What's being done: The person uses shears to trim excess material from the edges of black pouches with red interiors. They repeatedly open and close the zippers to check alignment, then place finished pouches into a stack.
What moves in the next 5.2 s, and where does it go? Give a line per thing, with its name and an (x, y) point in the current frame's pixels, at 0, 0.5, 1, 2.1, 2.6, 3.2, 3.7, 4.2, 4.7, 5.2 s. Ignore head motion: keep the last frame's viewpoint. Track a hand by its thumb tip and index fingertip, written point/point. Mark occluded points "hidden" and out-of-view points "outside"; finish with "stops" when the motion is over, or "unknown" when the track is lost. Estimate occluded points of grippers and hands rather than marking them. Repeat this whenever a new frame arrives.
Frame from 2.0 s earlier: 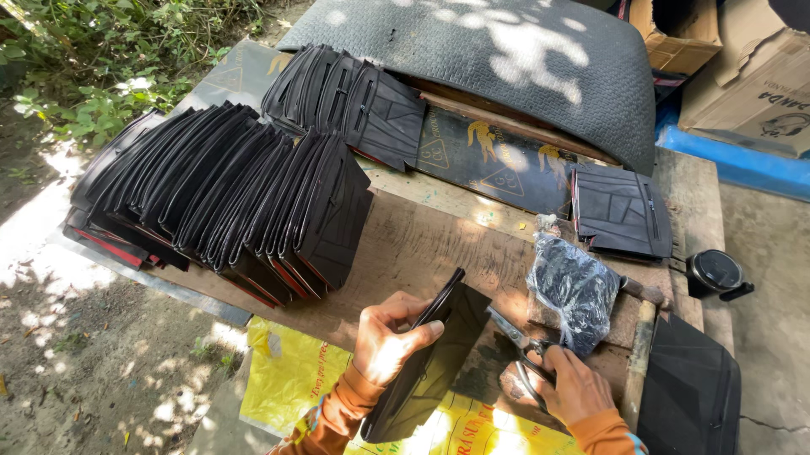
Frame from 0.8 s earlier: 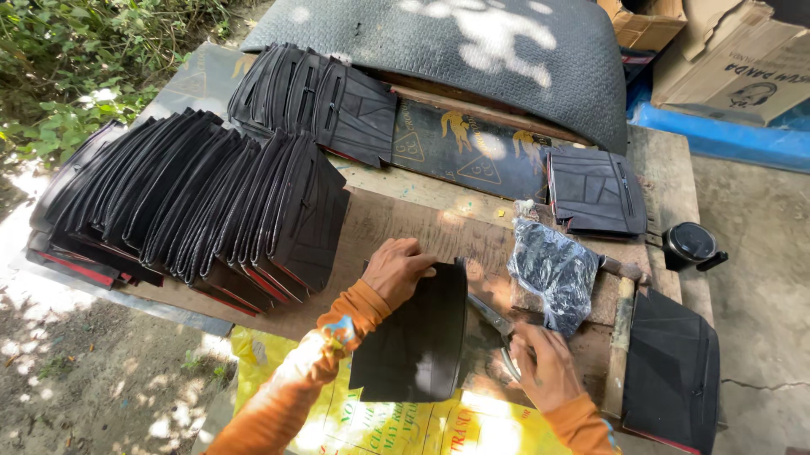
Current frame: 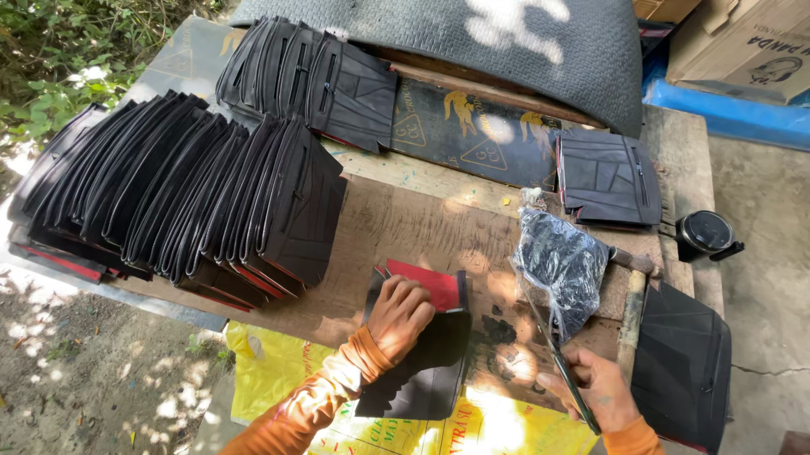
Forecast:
large black-handled shears: (559, 361) (540, 401) (529, 392) (538, 316) (537, 315) (539, 323) (534, 312) stops
left hand: (427, 320)/(428, 310) (433, 343)/(432, 335) (435, 346)/(432, 341) (430, 318)/(432, 310) (429, 320)/(433, 311) (436, 313)/(437, 299) stops
right hand: (544, 376)/(554, 371) (565, 433)/(568, 402) (557, 434)/(563, 400) (560, 341)/(582, 329) (559, 336)/(578, 327) (560, 351)/(578, 329) (554, 330)/(573, 318) (555, 347)/(570, 321) (552, 351)/(566, 319) (542, 344)/(557, 319)

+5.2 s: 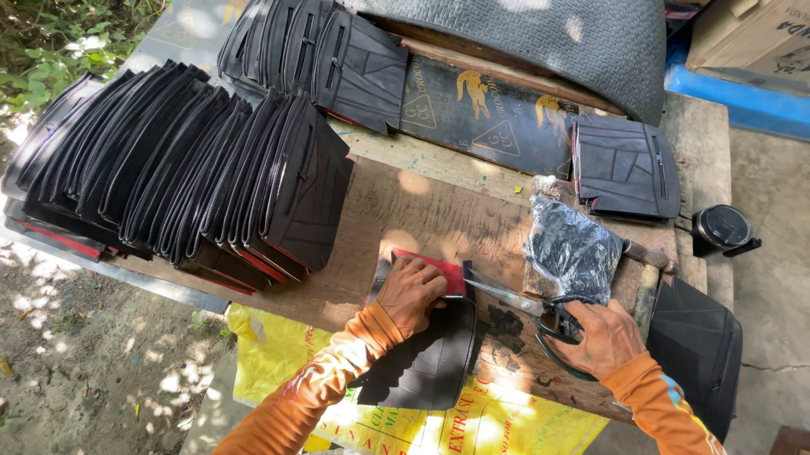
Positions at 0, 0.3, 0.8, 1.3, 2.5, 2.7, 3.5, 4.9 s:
large black-handled shears: (539, 310) (540, 312) (540, 311) (538, 312) (507, 318) stops
small black zipper slider: hidden hidden hidden hidden hidden hidden (561, 354) (512, 306)
left hand: (443, 304)/(439, 294) (443, 305)/(439, 295) (444, 304)/(439, 294) (444, 307)/(440, 293) (419, 307)/(416, 297) (423, 303)/(420, 292) (428, 297)/(430, 280) (468, 297)/(464, 296)
right hand: (548, 336)/(564, 312) (549, 338)/(564, 315) (550, 335)/(564, 313) (561, 339)/(566, 315) (554, 323)/(552, 310) (589, 344)/(573, 318) (583, 355)/(577, 344) (520, 309)/(514, 301)

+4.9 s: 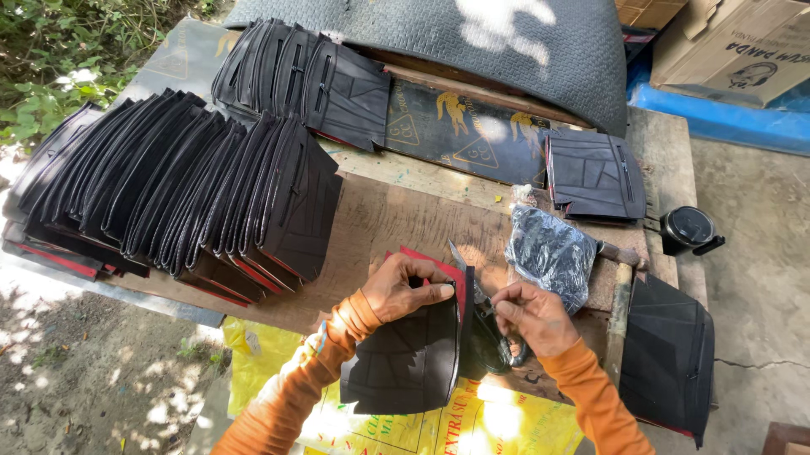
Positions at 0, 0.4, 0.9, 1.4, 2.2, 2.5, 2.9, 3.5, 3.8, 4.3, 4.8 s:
black pouch with red lining: (408, 341) (410, 339) (409, 341) (411, 341) (417, 343) (418, 343) (417, 343) (418, 346) (409, 313) (362, 287) (452, 346)
small black zipper slider: (495, 305) (501, 308) (493, 309) (497, 311) (482, 286) (482, 283) (479, 286) (471, 288) (429, 240) (197, 141) (457, 252)
left hand: (452, 292)/(448, 292) (451, 291)/(445, 292) (452, 285)/(448, 288) (457, 285)/(455, 288) (473, 292)/(475, 294) (473, 291)/(471, 295) (474, 292)/(465, 301) (465, 293)/(465, 293) (418, 250)/(417, 255) (179, 149)/(205, 156) (443, 257)/(451, 261)
right hand: (502, 307)/(497, 299) (517, 299)/(504, 303) (498, 316)/(495, 312) (508, 315)/(500, 307) (496, 287)/(490, 276) (493, 286)/(489, 277) (487, 290)/(483, 282) (481, 292)/(476, 282) (498, 315)/(472, 285) (531, 287)/(533, 276) (520, 280)/(521, 270)

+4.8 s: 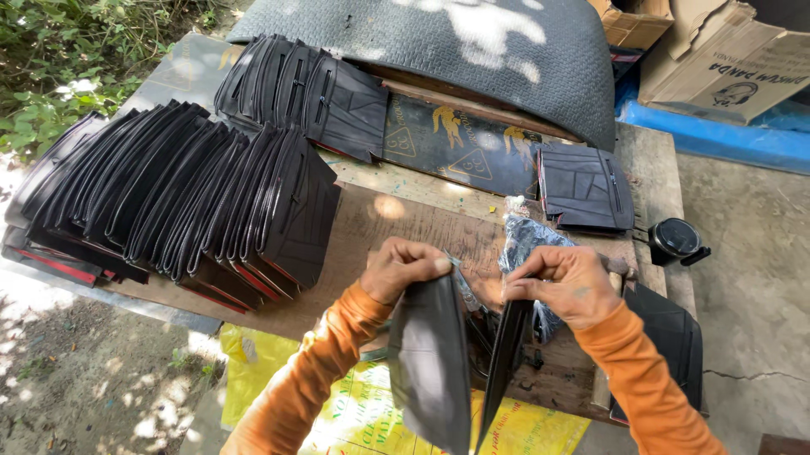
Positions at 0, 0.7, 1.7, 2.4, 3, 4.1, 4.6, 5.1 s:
black pouch with red lining: (448, 354) (446, 362) (455, 339) (457, 349) (461, 355) stops
small black zipper slider: (453, 262) (458, 258) (479, 254) (488, 265) (497, 283) (501, 281) stops
left hand: (439, 266)/(447, 270) (440, 265)/(448, 270) (473, 268)/(469, 274) (479, 279)/(481, 279) (487, 289)/(494, 279) (494, 287)/(498, 280) (494, 287)/(498, 284) (492, 279)/(496, 277)
right hand: (514, 289)/(515, 279) (504, 280)/(497, 276) (504, 272)/(508, 245) (502, 284)/(509, 253) (508, 290)/(501, 272) (511, 289)/(503, 271) (511, 290)/(502, 272) (515, 287)/(511, 268)

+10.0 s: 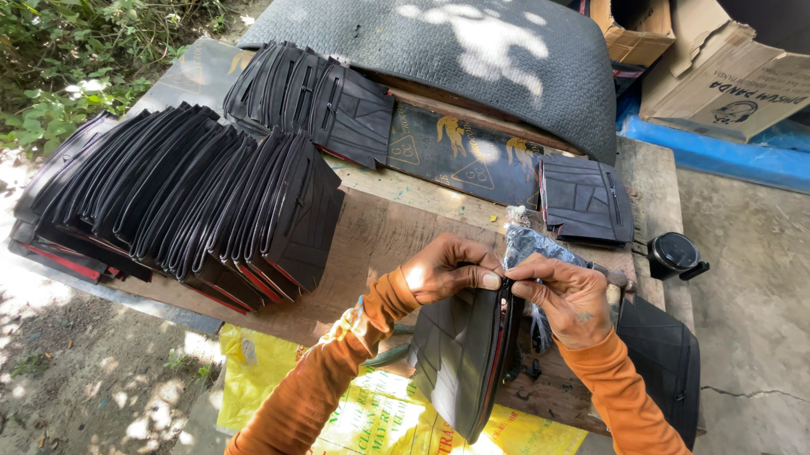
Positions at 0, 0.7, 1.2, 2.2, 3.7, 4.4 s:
black pouch with red lining: (464, 356) (465, 356) (469, 357) (476, 355) (467, 286) (467, 292)
left hand: (495, 282)/(501, 281) (495, 279)/(502, 279) (496, 279)/(497, 282) (497, 277)/(498, 277) (452, 181)/(458, 184) (461, 195)/(461, 201)
right hand: (514, 287)/(512, 274) (516, 289)/(511, 274) (512, 285)/(510, 277) (509, 279)/(513, 284) (487, 351)/(499, 352) (477, 350)/(490, 349)

